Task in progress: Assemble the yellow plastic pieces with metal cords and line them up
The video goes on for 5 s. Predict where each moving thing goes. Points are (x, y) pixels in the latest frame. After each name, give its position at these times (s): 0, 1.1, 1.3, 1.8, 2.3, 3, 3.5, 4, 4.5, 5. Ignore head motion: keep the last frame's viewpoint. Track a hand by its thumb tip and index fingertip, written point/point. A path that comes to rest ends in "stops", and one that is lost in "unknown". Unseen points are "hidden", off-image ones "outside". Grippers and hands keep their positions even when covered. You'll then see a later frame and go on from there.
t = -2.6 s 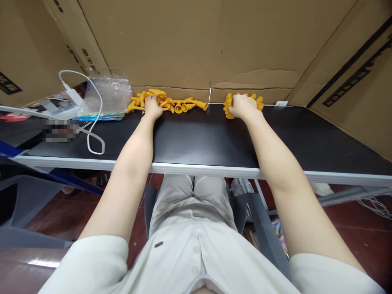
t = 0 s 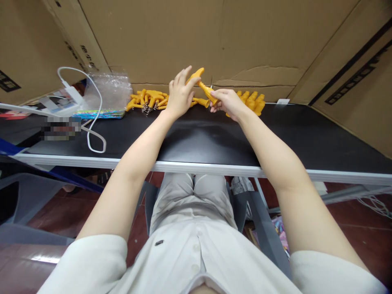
yellow corkscrew handle with metal spiral: (197, 77) (194, 100) (195, 101) (189, 98) (146, 84) (145, 92) (143, 91) hidden hidden hidden
yellow flared corkscrew cap: (211, 95) (212, 101) (211, 102) (221, 94) (221, 94) (244, 108) (247, 108) hidden hidden hidden
yellow corkscrew handle with metal spiral: (195, 102) (195, 102) (195, 102) (195, 102) (195, 102) (195, 102) (195, 102) (195, 102) (195, 102) (182, 93)
yellow flared corkscrew cap: (187, 105) (187, 105) (187, 105) (187, 105) (187, 105) (187, 105) (187, 105) (187, 105) (188, 106) (184, 92)
left hand: (191, 96)/(202, 83) (194, 106)/(195, 100) (193, 106)/(195, 98) (187, 104)/(188, 97) (159, 92)/(152, 85) (158, 96)/(147, 91) (154, 93)/(146, 93) (156, 94)/(151, 87) (188, 113)/(189, 105) (188, 94)/(187, 88)
right hand: (202, 87)/(210, 98) (210, 103)/(210, 97) (209, 103)/(209, 103) (217, 96)/(217, 89) (220, 96)/(218, 90) (246, 106)/(248, 100) (247, 109)/(246, 106) (243, 105)/(245, 99) (228, 101)/(232, 99) (225, 100)/(229, 101)

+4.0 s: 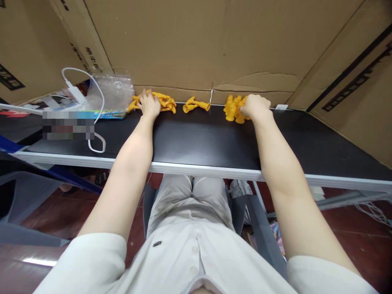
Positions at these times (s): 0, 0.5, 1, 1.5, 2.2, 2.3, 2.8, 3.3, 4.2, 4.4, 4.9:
yellow corkscrew handle with metal spiral: (196, 105) (196, 105) (183, 96) (192, 81) (196, 87) (192, 86) (193, 94) (195, 95) (148, 80) (144, 85) (149, 93)
yellow flared corkscrew cap: (187, 108) (188, 109) (185, 95) (195, 93) (212, 95) (210, 99) (215, 96) (216, 97) (254, 115) (250, 119) (256, 113)
left hand: (157, 96)/(153, 89) (189, 116)/(190, 107) (189, 97)/(188, 91) (197, 98)/(199, 89) (199, 94)/(206, 85) (190, 93)/(197, 82) (194, 101)/(197, 90) (196, 102)/(199, 91) (162, 87)/(160, 79) (164, 93)/(154, 83) (165, 96)/(156, 93)
right hand: (242, 109)/(245, 104) (228, 105)/(232, 103) (225, 104)/(229, 105) (209, 97)/(211, 102) (207, 85)/(211, 96) (203, 91)/(207, 98) (212, 101)/(209, 93) (210, 100)/(210, 95) (246, 111)/(254, 104) (246, 116)/(250, 110) (254, 111)/(254, 106)

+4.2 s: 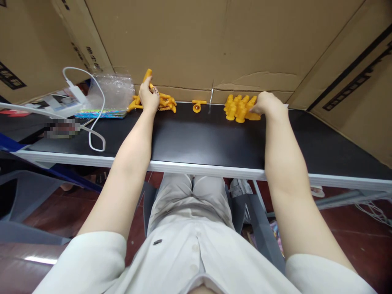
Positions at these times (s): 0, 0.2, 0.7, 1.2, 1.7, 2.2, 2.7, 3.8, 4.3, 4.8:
yellow corkscrew handle with metal spiral: (148, 79) (145, 84) (150, 92) hidden hidden hidden hidden hidden hidden hidden
yellow corkscrew handle with metal spiral: (199, 101) (199, 101) (199, 101) (199, 101) (194, 104) (199, 103) (205, 102) (193, 96) (193, 91) (193, 103)
yellow flared corkscrew cap: (197, 108) (197, 108) (197, 108) (197, 108) (203, 107) (210, 105) (217, 104) (212, 99) (213, 98) (210, 102)
left hand: (162, 87)/(160, 78) (164, 92)/(154, 82) (165, 95)/(156, 92) (159, 92)/(160, 100) (154, 98)/(158, 98) (146, 101)/(137, 99) (150, 99)/(147, 101) (192, 102)/(196, 91) (193, 99)/(195, 84) (192, 108)/(191, 101)
right hand: (246, 111)/(254, 104) (246, 116)/(250, 110) (254, 111)/(254, 105) (204, 114)/(201, 99) (196, 107)/(198, 104) unknown

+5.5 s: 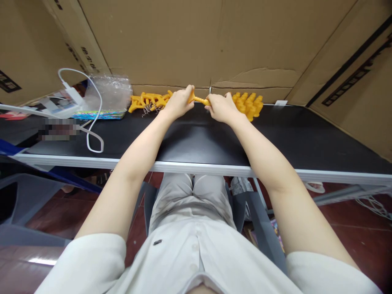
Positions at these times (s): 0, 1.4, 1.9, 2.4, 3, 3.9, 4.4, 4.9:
yellow corkscrew handle with metal spiral: (192, 97) (193, 102) (185, 89) (147, 84) (145, 97) (150, 91) (179, 101) (184, 103)
yellow flared corkscrew cap: (208, 102) (210, 101) (225, 89) (221, 112) (220, 112) (207, 114) (211, 108) (213, 109)
left hand: (189, 103)/(194, 90) (190, 108)/(193, 98) (182, 97)/(185, 90) (154, 96)/(155, 88) (153, 103)/(154, 95) (161, 98)/(159, 90) (178, 106)/(180, 99) (183, 109)/(186, 103)
right hand: (207, 106)/(206, 103) (207, 99)/(204, 99) (217, 87)/(222, 88) (221, 109)/(222, 105) (212, 116)/(219, 110) (207, 120)/(206, 112) (214, 112)/(210, 108) (217, 113)/(212, 110)

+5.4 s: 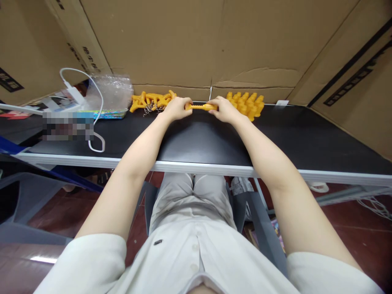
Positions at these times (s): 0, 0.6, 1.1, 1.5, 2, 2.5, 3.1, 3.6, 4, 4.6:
right hand: (209, 112)/(205, 104) (208, 99)/(215, 106) (207, 103)/(214, 107) (209, 93)/(215, 107) (209, 93)/(211, 109) (205, 108)/(210, 100) (204, 106)/(213, 106) (204, 106)/(212, 107) (206, 108)/(206, 103) (203, 111)/(207, 108)

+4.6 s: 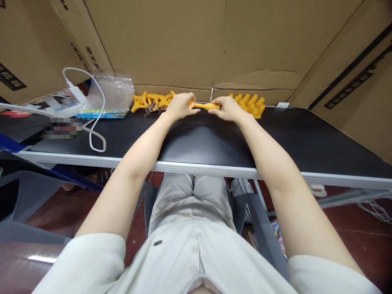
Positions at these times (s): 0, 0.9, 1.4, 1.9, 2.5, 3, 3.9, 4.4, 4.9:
yellow corkscrew handle with metal spiral: (194, 105) (194, 106) (193, 103) (195, 104) (194, 107) (195, 106) (197, 105) (196, 105) (204, 106)

